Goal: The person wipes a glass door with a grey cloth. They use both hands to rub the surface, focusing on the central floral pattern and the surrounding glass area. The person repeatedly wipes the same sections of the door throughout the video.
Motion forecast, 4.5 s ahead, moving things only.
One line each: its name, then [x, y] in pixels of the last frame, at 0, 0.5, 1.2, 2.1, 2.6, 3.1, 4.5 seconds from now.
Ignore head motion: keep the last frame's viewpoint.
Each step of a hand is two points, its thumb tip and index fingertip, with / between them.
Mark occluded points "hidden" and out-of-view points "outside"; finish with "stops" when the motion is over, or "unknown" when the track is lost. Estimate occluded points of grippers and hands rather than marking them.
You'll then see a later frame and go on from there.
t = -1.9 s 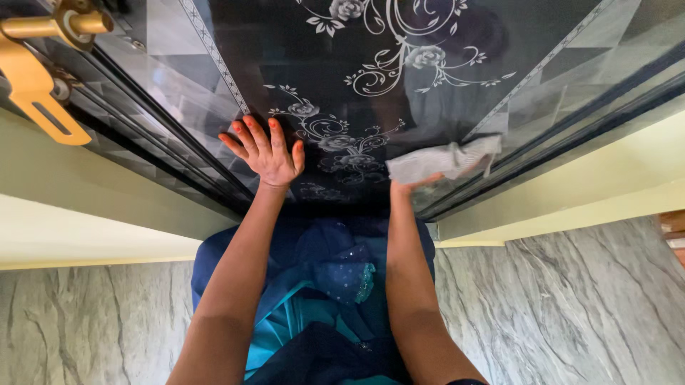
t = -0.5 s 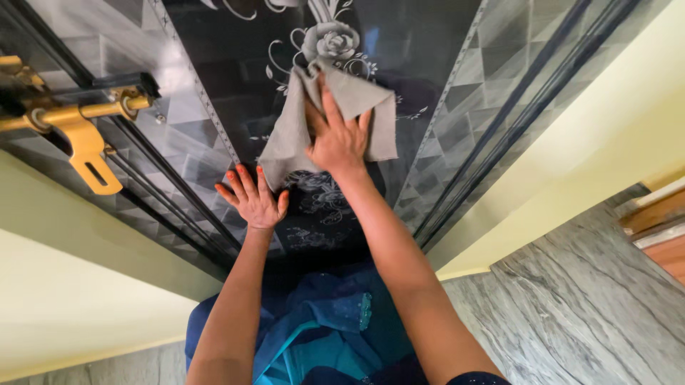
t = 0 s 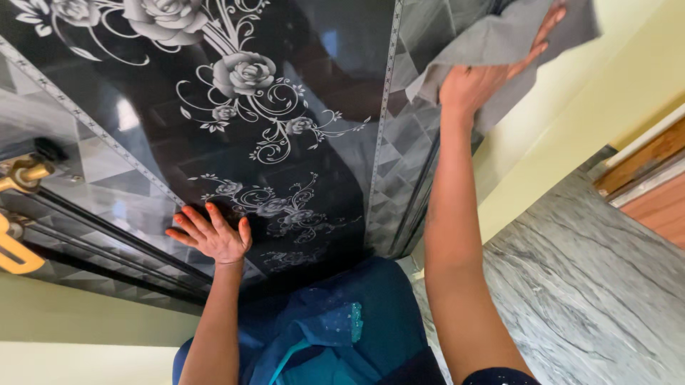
grey cloth: [508, 53] [426, 192] [195, 120] [180, 279] [315, 99] [278, 236] [285, 243]
left hand: [244, 218]/[207, 203] [244, 218]/[207, 205] [244, 225]/[214, 211] [255, 303]/[248, 287] [193, 236]/[153, 219] [233, 257]/[173, 221] [235, 240]/[179, 210]
right hand: [479, 34]/[523, 8] [422, 169]/[453, 156] [147, 145]/[125, 95] [167, 289]/[134, 293] [266, 79]/[289, 20] [243, 245]/[244, 228] [262, 258]/[256, 244]

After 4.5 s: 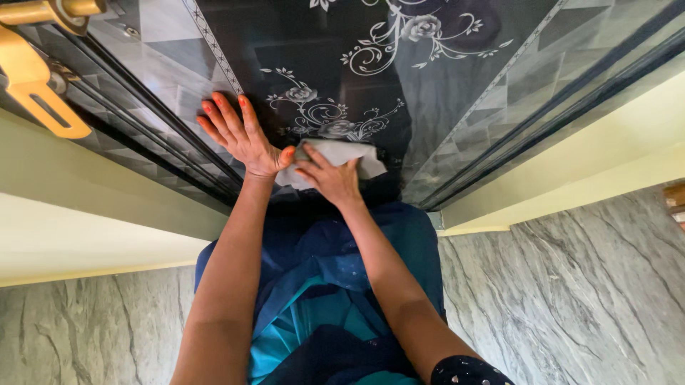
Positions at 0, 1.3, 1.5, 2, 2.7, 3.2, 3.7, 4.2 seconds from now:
grey cloth: [330, 163] [450, 46] outside outside [168, 141] [268, 73] [297, 134] [314, 168]
left hand: [292, 145]/[240, 95] [281, 145]/[231, 99] [278, 143]/[231, 99] [274, 139]/[234, 103] [221, 214]/[170, 200] [258, 185]/[212, 157] [228, 126]/[165, 80] [256, 142]/[205, 96]
right hand: [303, 172]/[301, 156] [411, 26]/outside outside [188, 26]/outside [149, 165]/[104, 138] [244, 99]/[226, 51] unknown

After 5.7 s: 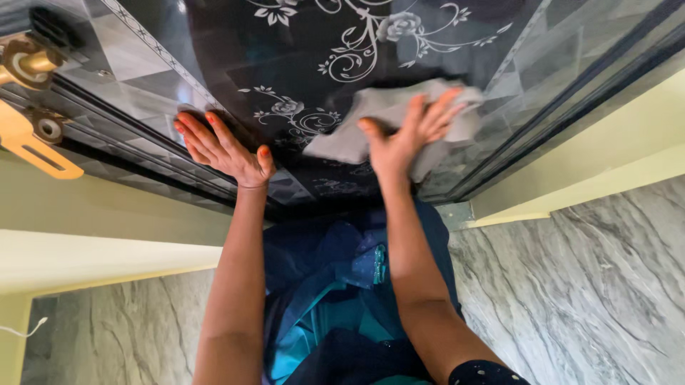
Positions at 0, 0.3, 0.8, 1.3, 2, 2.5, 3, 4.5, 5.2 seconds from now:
grey cloth: [401, 123] [469, 117] [332, 140] [497, 65] [541, 96] [565, 114] [503, 124] [213, 172] [304, 23]
left hand: [262, 146]/[207, 113] [260, 146]/[205, 111] [267, 154]/[205, 113] [273, 143]/[218, 110] [269, 142]/[218, 118] [270, 138]/[218, 114] [264, 141]/[214, 119] [214, 193]/[168, 177] [268, 24]/outside
right hand: [361, 128]/[416, 97] [448, 106]/[494, 103] [308, 147]/[301, 130] [495, 64]/[531, 37] unknown

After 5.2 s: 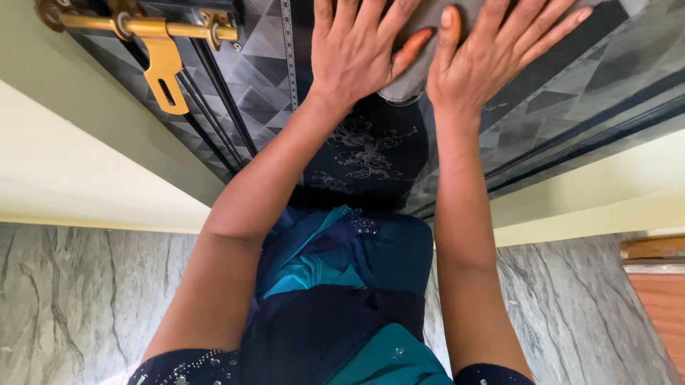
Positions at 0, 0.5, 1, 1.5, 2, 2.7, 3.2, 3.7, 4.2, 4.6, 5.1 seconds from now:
grey cloth: [433, 37] [394, 115] [338, 147] [234, 114] [284, 151] [491, 172] [369, 141] [447, 102] [473, 84] [378, 35] [554, 17]
left hand: [417, 28]/outside [373, 126]/[371, 100] [325, 151]/[320, 132] [238, 127]/[209, 108] [297, 168]/[274, 145] [313, 114]/[300, 86] [308, 126]/[305, 88] [307, 125]/[302, 90] stops
right hand: [451, 9]/outside [382, 124]/[397, 101] [329, 152]/[336, 139] [238, 131]/[220, 111] [297, 164]/[291, 146] [483, 156]/[531, 140] [336, 147]/[395, 122] [387, 100]/[488, 87] [421, 70]/[535, 72] [304, 40]/outside outside

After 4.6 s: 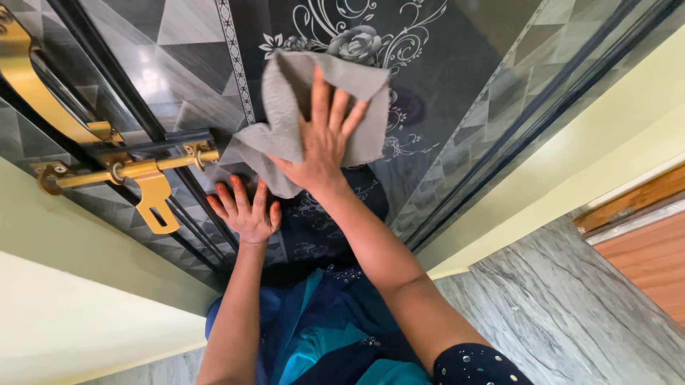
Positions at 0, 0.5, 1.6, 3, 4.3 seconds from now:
grey cloth: [316, 115] [437, 66] [433, 167] [289, 183] [289, 190]
left hand: [275, 201]/[262, 178] [272, 199]/[260, 175] [273, 197]/[257, 174] [304, 203]/[291, 182] [328, 190]/[291, 179]
right hand: [258, 137]/[286, 80] [403, 50]/[463, 16] [420, 155]/[462, 155] [307, 205]/[302, 181] [444, 133]/[475, 105]

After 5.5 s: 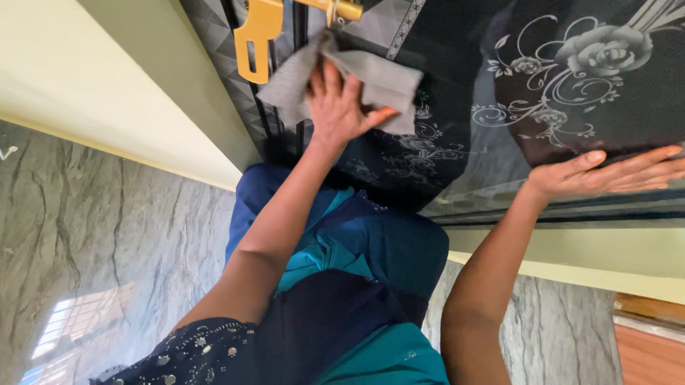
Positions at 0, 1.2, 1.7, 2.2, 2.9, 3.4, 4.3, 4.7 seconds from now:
grey cloth: [340, 88] [451, 142] [481, 116] [668, 32] [405, 129] [574, 147] [503, 113] outside
left hand: [392, 108]/[356, 64] [476, 175]/[495, 143] [430, 137]/[450, 100] [398, 77]/[390, 29] [377, 103]/[387, 40] [385, 98]/[393, 44] [388, 106]/[395, 52] [389, 101]/[391, 52]
right hand: [602, 156]/[673, 152] [566, 191]/[612, 183] [443, 116]/[487, 93] outside [371, 127]/[380, 119] [554, 130]/[612, 116] [456, 101]/[506, 82] outside

